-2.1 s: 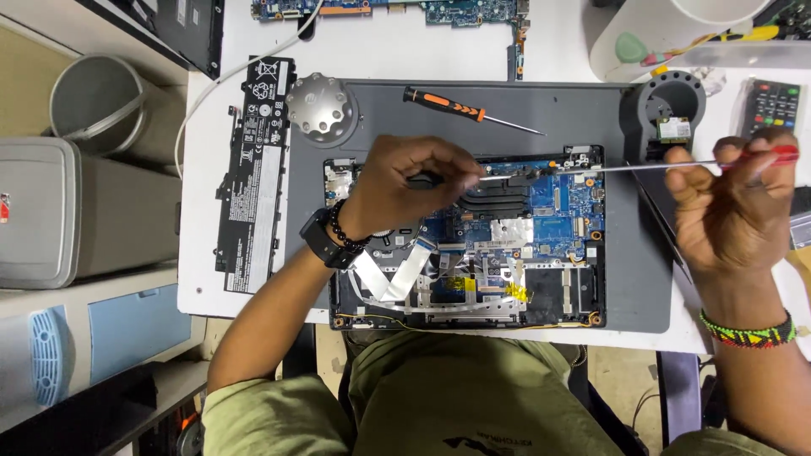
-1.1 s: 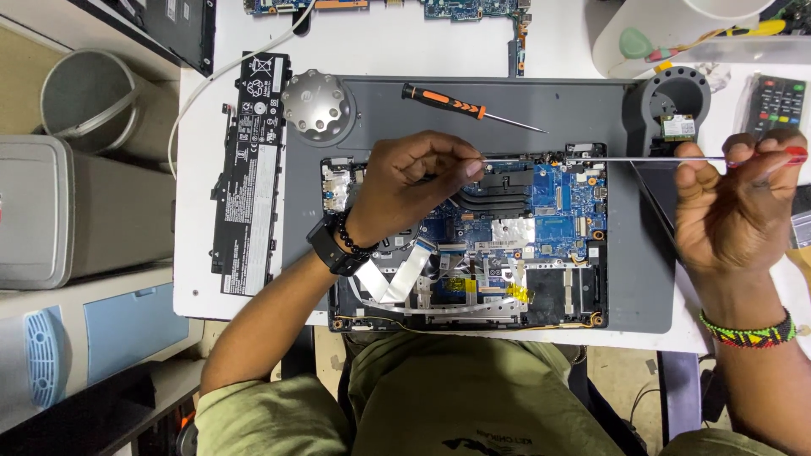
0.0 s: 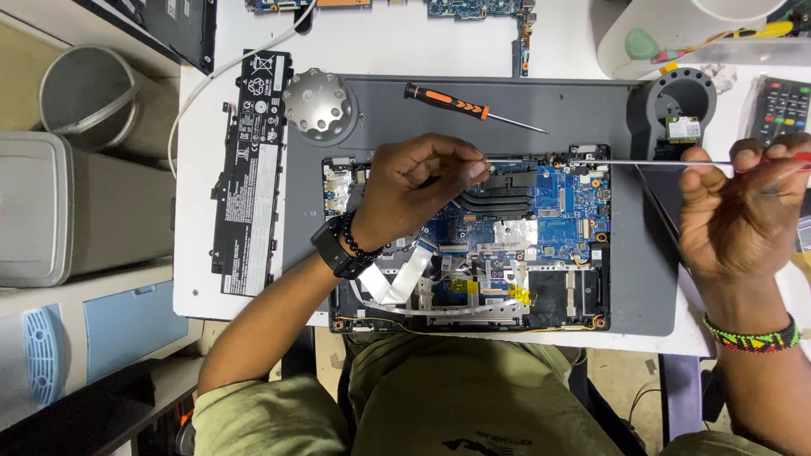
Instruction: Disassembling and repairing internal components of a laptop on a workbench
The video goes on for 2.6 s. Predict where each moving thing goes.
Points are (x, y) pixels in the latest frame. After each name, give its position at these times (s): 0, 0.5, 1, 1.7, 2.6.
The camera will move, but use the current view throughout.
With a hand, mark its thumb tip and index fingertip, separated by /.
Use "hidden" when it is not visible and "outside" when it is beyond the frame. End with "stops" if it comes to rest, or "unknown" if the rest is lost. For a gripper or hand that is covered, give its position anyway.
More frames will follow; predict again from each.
long red-handled screwdriver: (656, 162) (677, 156) (664, 120) (617, 134) (613, 132)
left hand: (477, 176)/(479, 162) (491, 199)/(476, 113) (477, 202)/(474, 191) (480, 204)/(476, 197) (493, 193)/(510, 160)
right hand: (783, 167)/(773, 148) (804, 161)/(808, 149) (786, 64)/(737, 92) (730, 75)/(685, 110) (692, 94)/outside

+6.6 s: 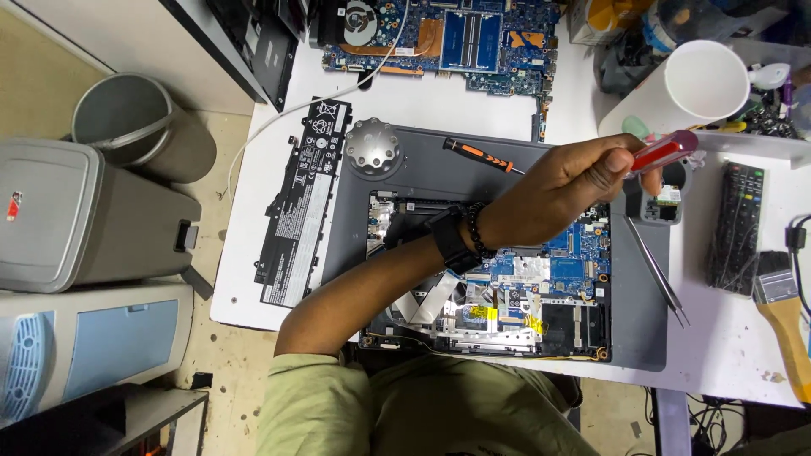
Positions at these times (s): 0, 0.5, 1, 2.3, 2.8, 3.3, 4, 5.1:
long red-handled screwdriver: (634, 162) (636, 155) (654, 158) (637, 156) (688, 190) (679, 296) (639, 307) (666, 291)
left hand: (626, 159)/(660, 194) (619, 156)/(644, 187) (634, 173)/(656, 174) (628, 191)/(623, 203) (571, 222)/(594, 202) (510, 236)/(529, 233) (531, 260)/(538, 221) (525, 243)/(534, 226)

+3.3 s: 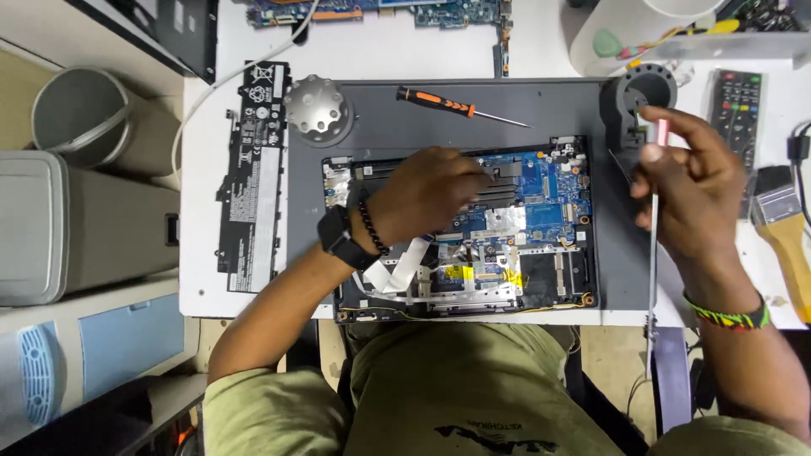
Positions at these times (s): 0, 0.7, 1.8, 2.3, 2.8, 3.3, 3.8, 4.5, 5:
long red-handled screwdriver: (654, 234) (611, 251) (639, 230) (642, 229) (633, 222) (631, 225) (629, 226) (630, 241) (629, 242)
left hand: (472, 190)/(491, 185) (494, 214)/(499, 170) (485, 197)/(493, 176) (431, 121)/(439, 109) (428, 176)/(438, 128) (429, 177)/(437, 144) (421, 180)/(434, 150) (422, 158)/(429, 159) (423, 161)/(434, 160)
right hand: (647, 146)/(652, 112) (583, 174)/(571, 152) (656, 144)/(615, 138) (649, 147)/(603, 176) (633, 141)/(590, 160) (631, 142)/(588, 164) (628, 141)/(586, 162) (620, 144)/(586, 166) (619, 148)/(585, 168)

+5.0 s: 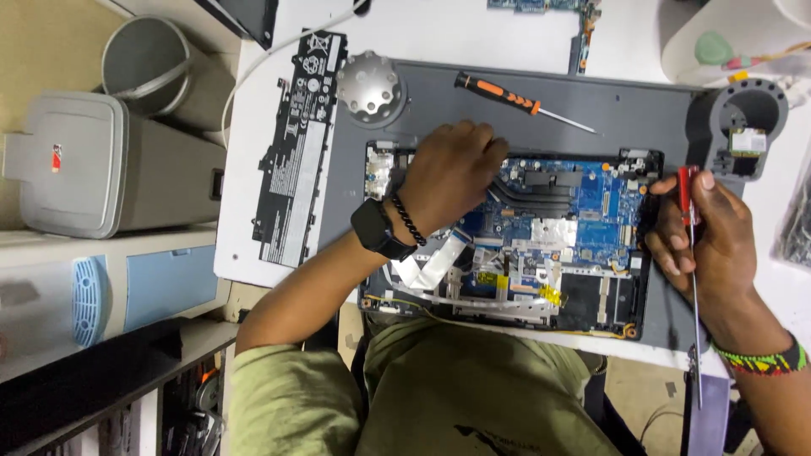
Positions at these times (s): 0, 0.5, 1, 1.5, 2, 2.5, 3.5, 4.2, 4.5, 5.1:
long red-handled screwdriver: (694, 281) (698, 285) (695, 275) (697, 278) (699, 287) (726, 266) (670, 218) (661, 230) (661, 228) (711, 225)
left hand: (472, 155)/(484, 156) (396, 75)/(405, 68) (408, 102)/(399, 104) (409, 94)/(403, 89) (441, 108)/(439, 107) (475, 158)/(480, 146) (470, 150)/(485, 126) (473, 153)/(484, 129) (488, 165)/(487, 139) (518, 256)/(500, 114)
right hand: (704, 173)/(656, 188) (707, 172)/(658, 189) (709, 168)/(661, 184) (710, 168)/(661, 184) (723, 172)/(667, 184) outside/(803, 181) (789, 289)/(791, 292) (779, 289)/(781, 313) (794, 289)/(785, 279) outside

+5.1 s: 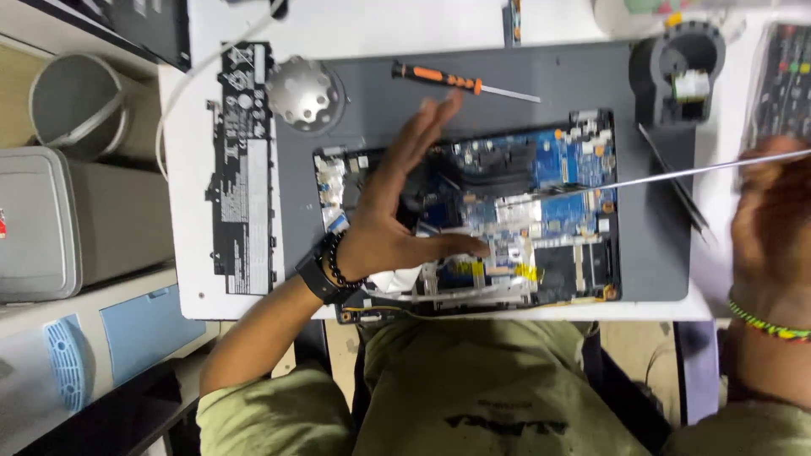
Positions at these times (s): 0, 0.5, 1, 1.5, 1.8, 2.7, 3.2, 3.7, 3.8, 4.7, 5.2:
long red-handled screwdriver: (672, 175) (670, 265) (644, 246) (637, 243) (638, 241) (637, 235) (642, 248) (693, 251) (692, 262) (680, 265) (663, 273)
left hand: (484, 250)/(433, 111) (484, 255)/(483, 249) (483, 251)/(478, 245) (483, 246)/(478, 243) (481, 249)/(483, 242) (483, 245)/(482, 240) (599, 321)/(617, 246) (661, 320)/(712, 241) (667, 300)/(676, 283) (657, 307)/(675, 310) (667, 321)/(686, 258)
right hand: outside/(808, 151) outside/(768, 265) (762, 261)/(709, 249) (741, 261)/(684, 240) (747, 260)/(687, 238) (713, 242)/(729, 192) (767, 251)/(727, 182) (678, 273)/(797, 225) (683, 296)/(754, 180) (745, 300)/(692, 221) (679, 270)/(791, 281)

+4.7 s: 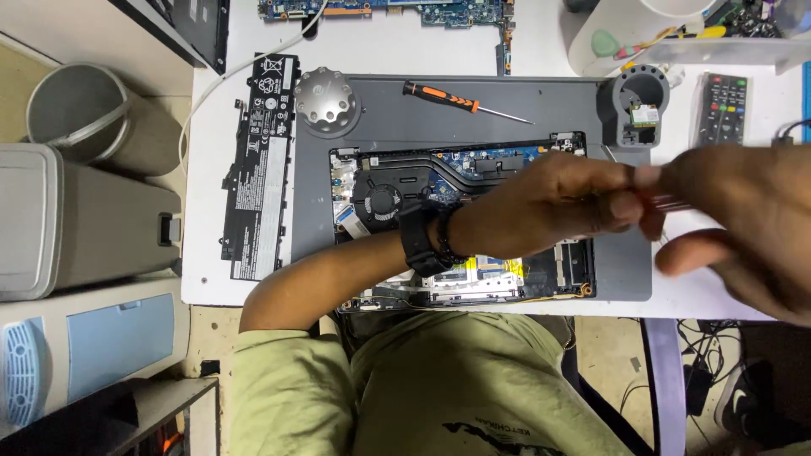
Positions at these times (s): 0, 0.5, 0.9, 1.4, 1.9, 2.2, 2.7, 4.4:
long red-handled screwdriver: (646, 203) (634, 219) (641, 209) (624, 245) (635, 223) (629, 213) (636, 216) hidden
left hand: (632, 214)/(644, 239) (639, 251)/(650, 201) (628, 213)/(616, 226) (620, 237)/(646, 215) (635, 250)/(656, 224) (626, 230)/(619, 238) (632, 226)/(626, 248) (524, 235)/(515, 207)
right hand: (693, 236)/(653, 173) (645, 215)/(723, 224) (657, 237)/(658, 168) (629, 270)/(690, 283) (672, 262)/(663, 218) (697, 192)/(639, 198) (659, 215)/(639, 197) unknown

